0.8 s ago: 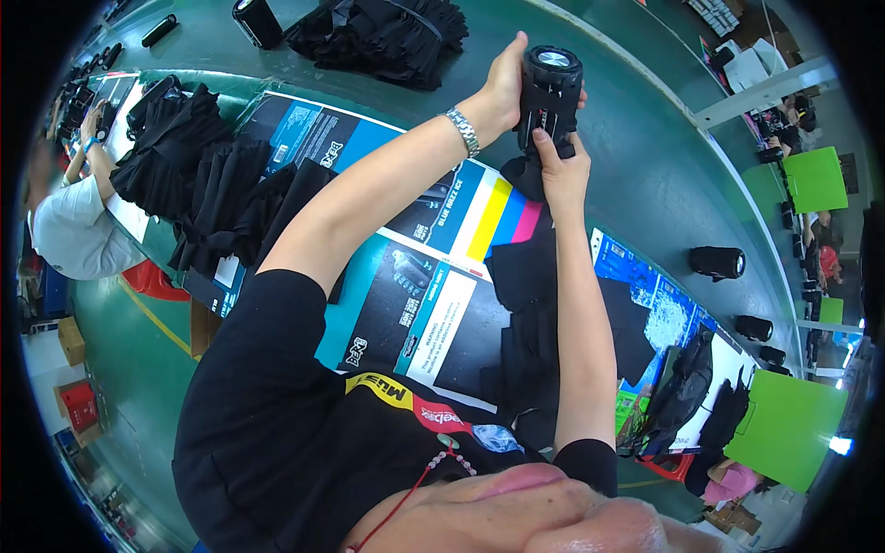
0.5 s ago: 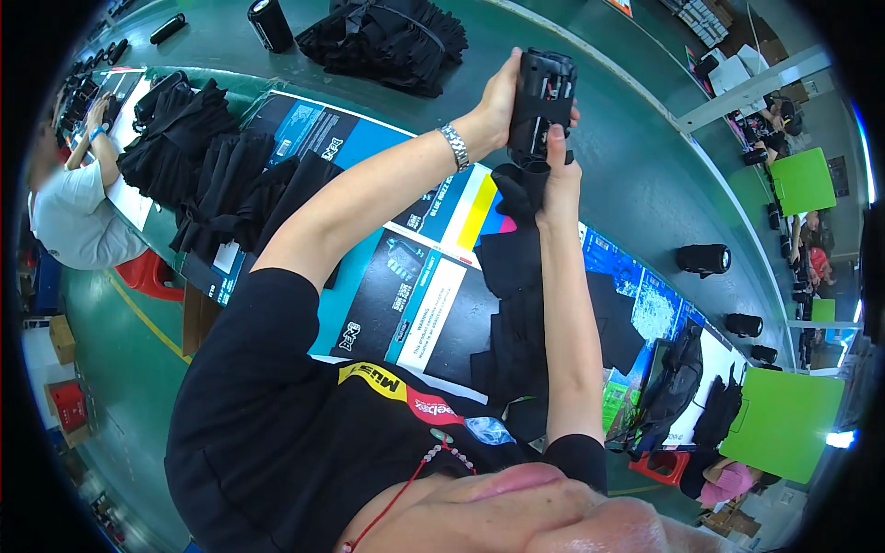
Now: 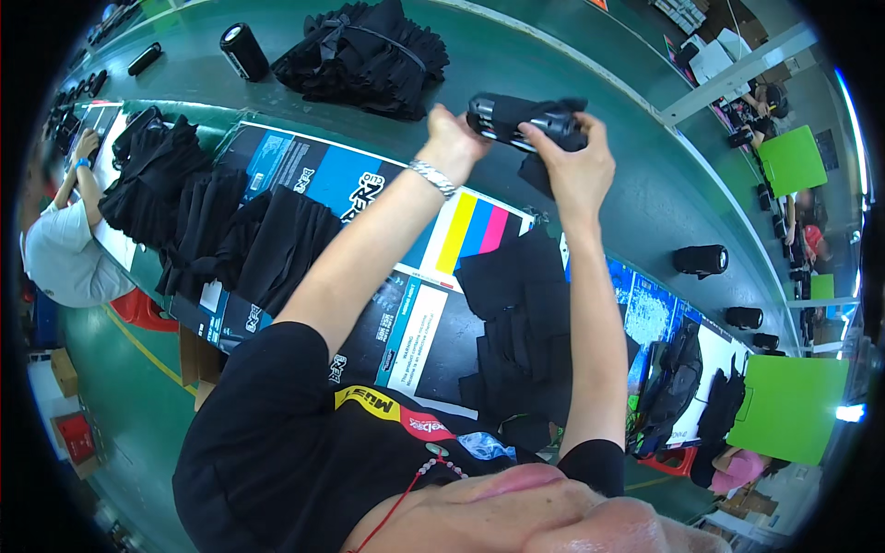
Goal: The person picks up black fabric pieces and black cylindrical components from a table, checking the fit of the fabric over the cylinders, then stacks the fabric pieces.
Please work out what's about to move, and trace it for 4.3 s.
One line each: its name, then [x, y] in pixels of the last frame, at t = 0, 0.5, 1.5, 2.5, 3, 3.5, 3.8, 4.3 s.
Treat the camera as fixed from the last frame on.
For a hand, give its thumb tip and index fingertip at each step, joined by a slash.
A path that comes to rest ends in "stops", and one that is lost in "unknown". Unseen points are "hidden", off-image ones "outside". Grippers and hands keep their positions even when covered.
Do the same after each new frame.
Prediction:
black cylindrical speaker: [523, 122] [541, 156] [563, 168] [581, 198] [582, 227] [627, 189] [640, 185] [632, 186]
black fabric sleeve: [528, 118] [556, 143] [589, 138] [572, 201] [555, 258] [546, 227] stops
small black fabric piece: [538, 171] [536, 198] [614, 207] [597, 199] [590, 195] [611, 208] [611, 219] [610, 235]
left hand: [440, 101]/[479, 98] [562, 107]/[560, 107] [582, 85]/[588, 100] [571, 144]/[565, 136] [542, 278]/[584, 227] [628, 162]/[611, 175] [618, 123]/[628, 156] [611, 126]/[612, 162]
right hand: [529, 127]/[577, 119] [532, 158]/[575, 140] [623, 164]/[620, 169] [604, 168]/[597, 178] [607, 168]/[600, 177] [649, 175]/[635, 173] [646, 168]/[621, 165] [635, 185]/[613, 175]

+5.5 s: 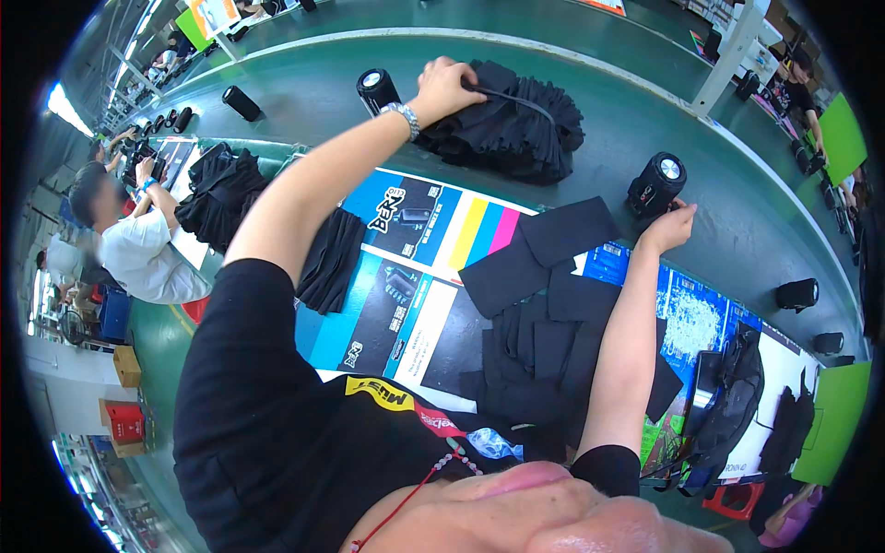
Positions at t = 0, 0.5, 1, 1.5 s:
tied bundle of black fabric: [501, 122] [511, 127] [495, 114] [260, 152]
left hand: [483, 97]/[463, 76] [470, 102]/[463, 87] [438, 81]/[437, 65] [170, 127]/[172, 115]
right hand: [695, 206]/[670, 198] [741, 204]/[727, 200] [534, 132]/[543, 153] [235, 188]/[260, 201]

